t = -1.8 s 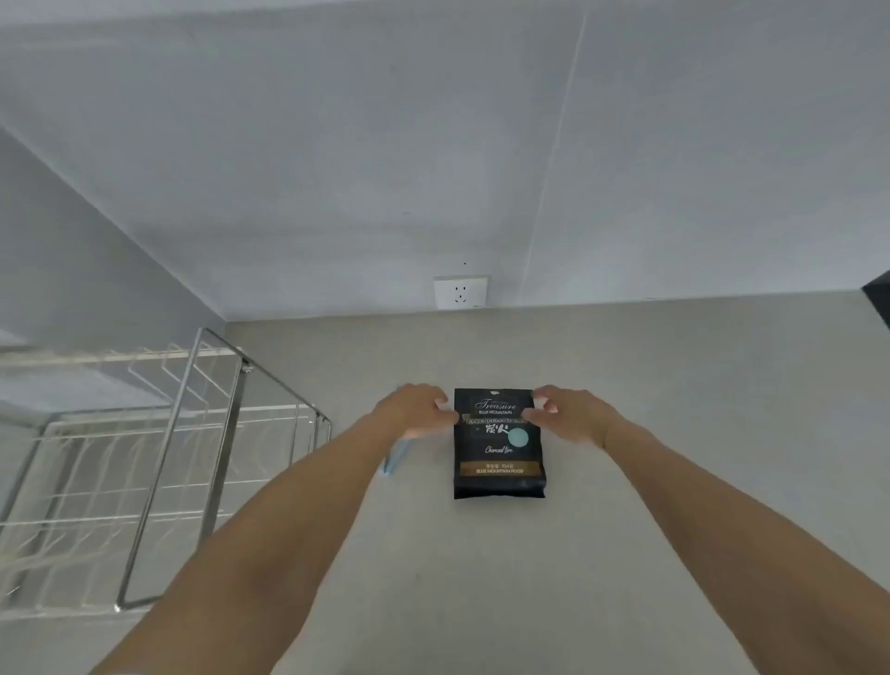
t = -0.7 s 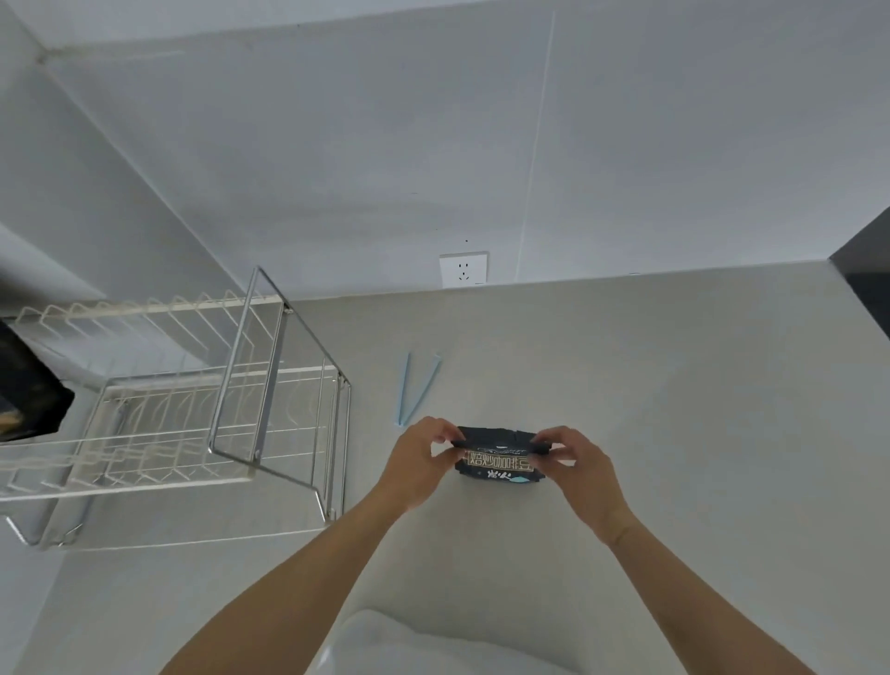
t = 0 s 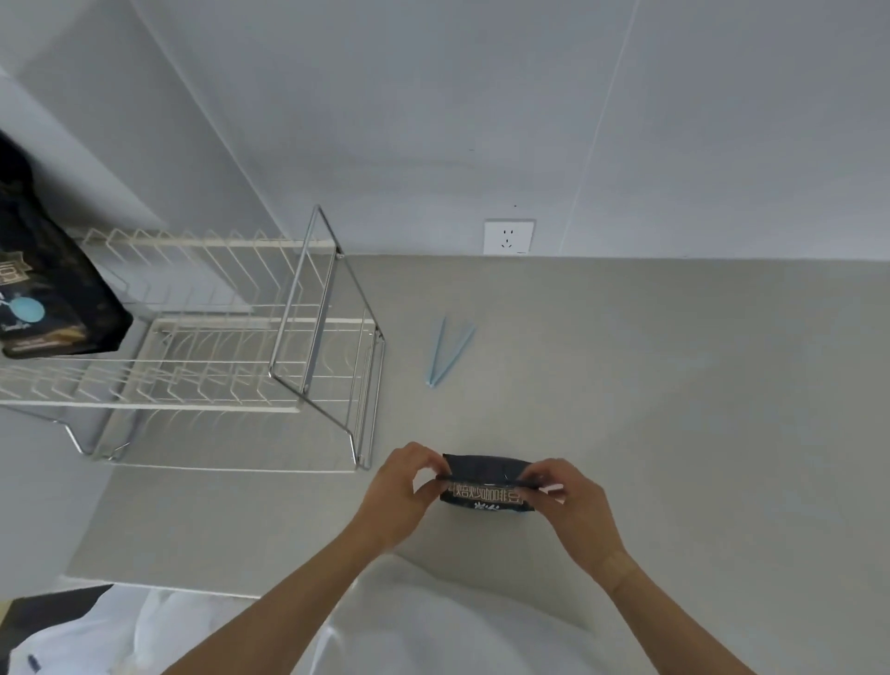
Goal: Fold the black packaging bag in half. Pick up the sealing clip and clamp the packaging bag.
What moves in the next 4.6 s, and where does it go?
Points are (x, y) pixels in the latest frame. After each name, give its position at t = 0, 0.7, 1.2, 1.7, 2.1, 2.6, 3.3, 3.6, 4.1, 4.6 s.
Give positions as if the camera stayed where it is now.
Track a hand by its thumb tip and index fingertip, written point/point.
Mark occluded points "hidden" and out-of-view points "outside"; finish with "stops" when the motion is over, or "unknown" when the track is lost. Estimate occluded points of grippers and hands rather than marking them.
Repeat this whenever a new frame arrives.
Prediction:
small black coffee bag: (488, 483) (485, 476) (488, 472) (488, 481) (488, 485) (489, 484) (493, 488) (509, 490) (523, 494) (525, 494)
light blue sealing clip: (446, 355) (446, 357) (456, 377) (472, 449) (493, 459) (492, 463) (498, 473) (512, 470) stops
left hand: (439, 482)/(448, 477) (433, 382)/(426, 369) (431, 409)/(432, 401) (424, 472)/(430, 465) (441, 464)/(442, 444) (438, 472)/(434, 456) (464, 476)/(467, 449) (512, 479)/(510, 450) (540, 474)/(532, 453) (535, 472)/(531, 461)
right hand: (522, 494)/(522, 484) (519, 484)/(517, 472) (524, 474)/(523, 466) (529, 472)/(526, 467) (538, 486)/(527, 468) (539, 489)/(521, 467) (540, 495)/(526, 477) (524, 483)/(523, 476) (540, 482)/(542, 454) (541, 476)/(542, 462)

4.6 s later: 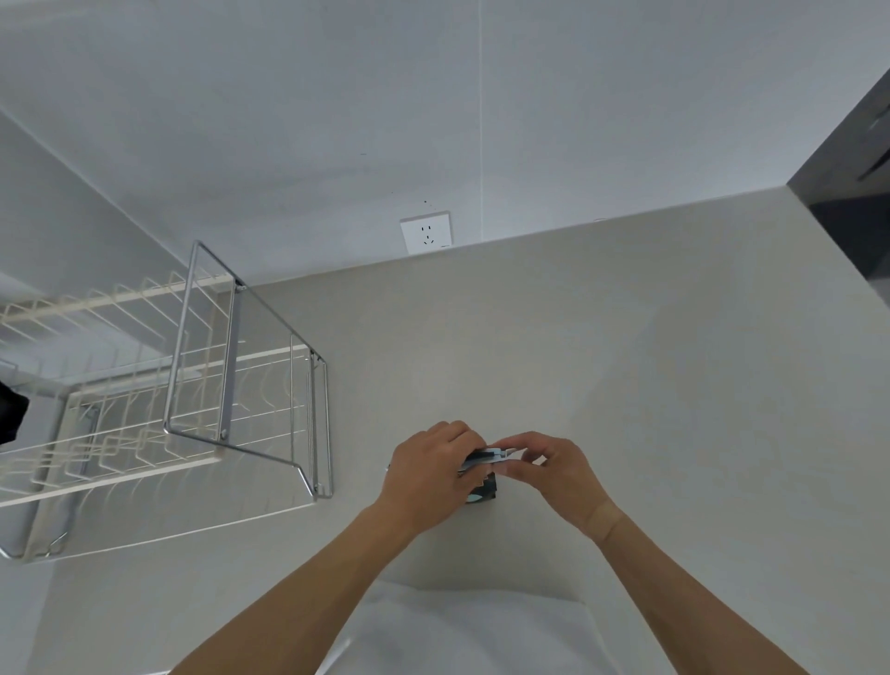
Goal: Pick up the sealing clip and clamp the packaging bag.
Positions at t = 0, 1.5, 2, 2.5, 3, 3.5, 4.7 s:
small black coffee bag: (481, 484) (476, 483) (478, 483) (480, 482) (478, 485) (475, 483) (435, 489)
light blue sealing clip: (477, 459) (474, 456) (476, 457) (477, 464) hidden hidden (399, 477)
left hand: (487, 461)/(481, 451) (483, 454)/(483, 456) (479, 454)/(482, 446) (476, 447)/(478, 449) (461, 454)/(470, 460) (466, 460)/(468, 450) (421, 478)/(421, 461)
right hand: (495, 463)/(492, 449) (492, 464)/(491, 453) (502, 461)/(500, 444) (490, 460)/(491, 452) (483, 473)/(488, 465) (470, 460)/(464, 440) (418, 471)/(416, 464)

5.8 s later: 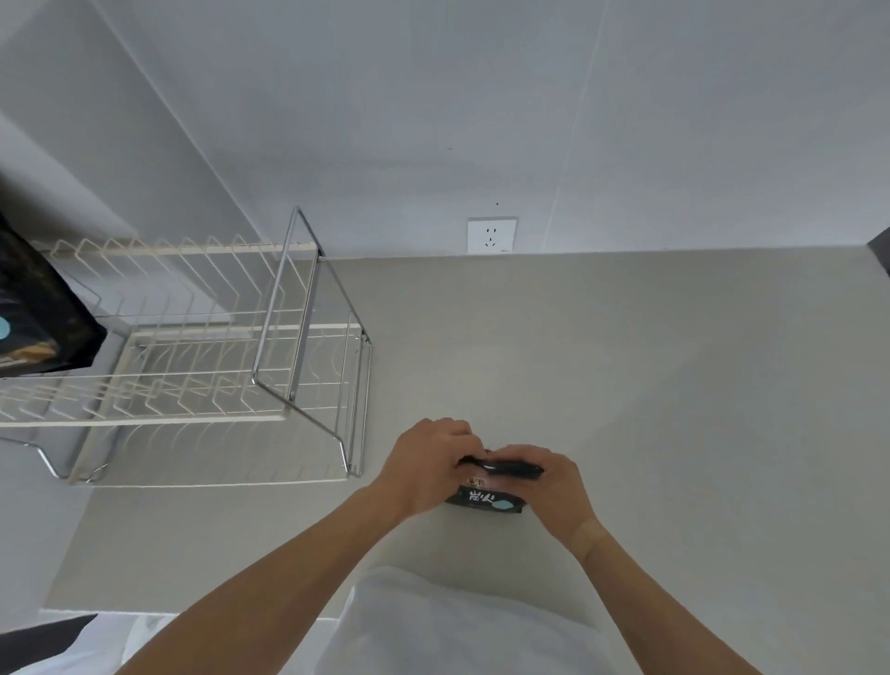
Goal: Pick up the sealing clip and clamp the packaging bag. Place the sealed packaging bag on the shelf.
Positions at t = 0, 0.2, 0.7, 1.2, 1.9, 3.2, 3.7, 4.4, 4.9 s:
small black coffee bag: (488, 490) (490, 492) (482, 490) (476, 498) (443, 349) (120, 322) (128, 317) (140, 286) (141, 277)
light blue sealing clip: (457, 474) (466, 476) (485, 479) (476, 487) (441, 312) (114, 295) (125, 286) (136, 254) (139, 255)
left hand: (482, 461)/(486, 455) (479, 474)/(484, 469) (468, 488)/(470, 449) (451, 527)/(445, 458) (374, 420)/(345, 277) (74, 357)/(62, 274) (106, 372)/(81, 253) (127, 333)/(95, 231) (137, 329)/(88, 233)
right hand: (480, 483)/(485, 461) (485, 489)/(487, 467) (493, 506)/(495, 457) (499, 537)/(505, 468) (475, 408)/(522, 300) (143, 353)/(180, 303) (144, 369)/(184, 271) (154, 331)/(187, 240) (165, 332)/(175, 237)

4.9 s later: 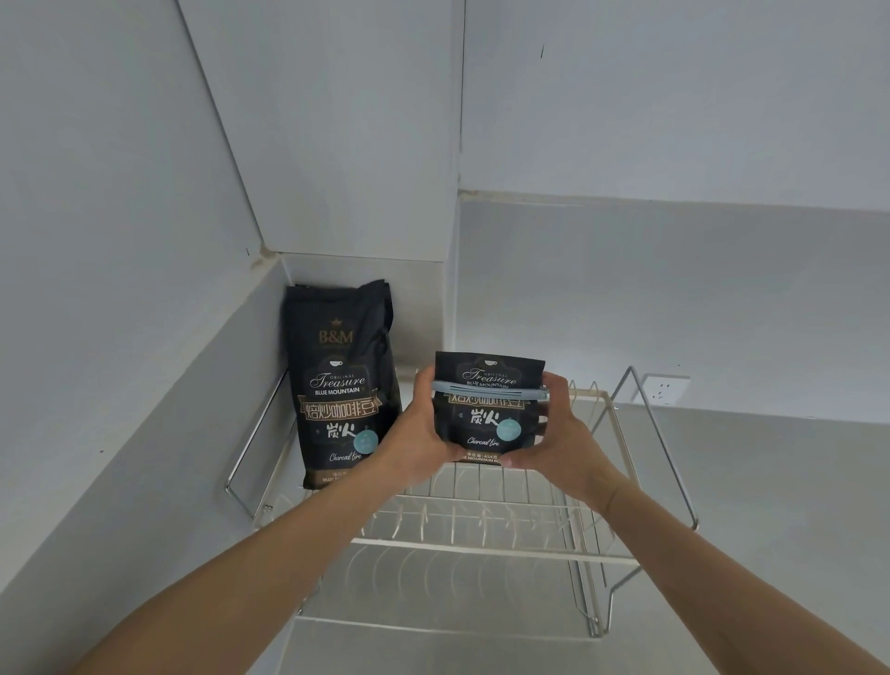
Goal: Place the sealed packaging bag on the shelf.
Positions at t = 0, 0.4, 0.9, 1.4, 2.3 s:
left hand: (464, 455)/(456, 369) (462, 451)/(449, 365) (462, 434)/(446, 401) (463, 428)/(450, 401) (455, 433)/(441, 402)
right hand: (498, 461)/(525, 380) (499, 460)/(528, 382) (506, 430)/(528, 402) (507, 429)/(527, 412) (507, 449)/(525, 414)

